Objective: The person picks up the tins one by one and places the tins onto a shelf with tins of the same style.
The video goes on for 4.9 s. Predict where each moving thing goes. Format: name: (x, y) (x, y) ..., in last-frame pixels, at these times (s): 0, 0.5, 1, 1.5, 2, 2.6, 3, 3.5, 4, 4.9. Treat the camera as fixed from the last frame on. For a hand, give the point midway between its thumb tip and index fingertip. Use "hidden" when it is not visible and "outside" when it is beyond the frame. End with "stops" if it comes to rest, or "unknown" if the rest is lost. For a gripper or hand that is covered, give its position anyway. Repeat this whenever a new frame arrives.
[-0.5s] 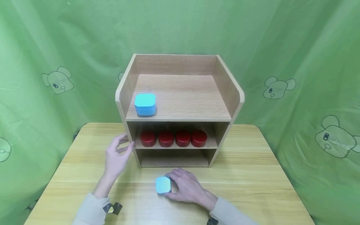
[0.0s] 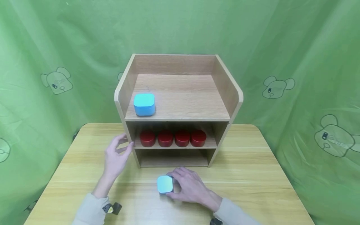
blue square tin: (165, 185) (165, 181) (168, 168) (173, 156) (177, 144) (175, 126) (173, 115) (172, 106) (170, 104) (168, 103)
right hand: (176, 183) (177, 180) (180, 167) (185, 155) (188, 143) (187, 127) (185, 115) (184, 106) (182, 104) (181, 102)

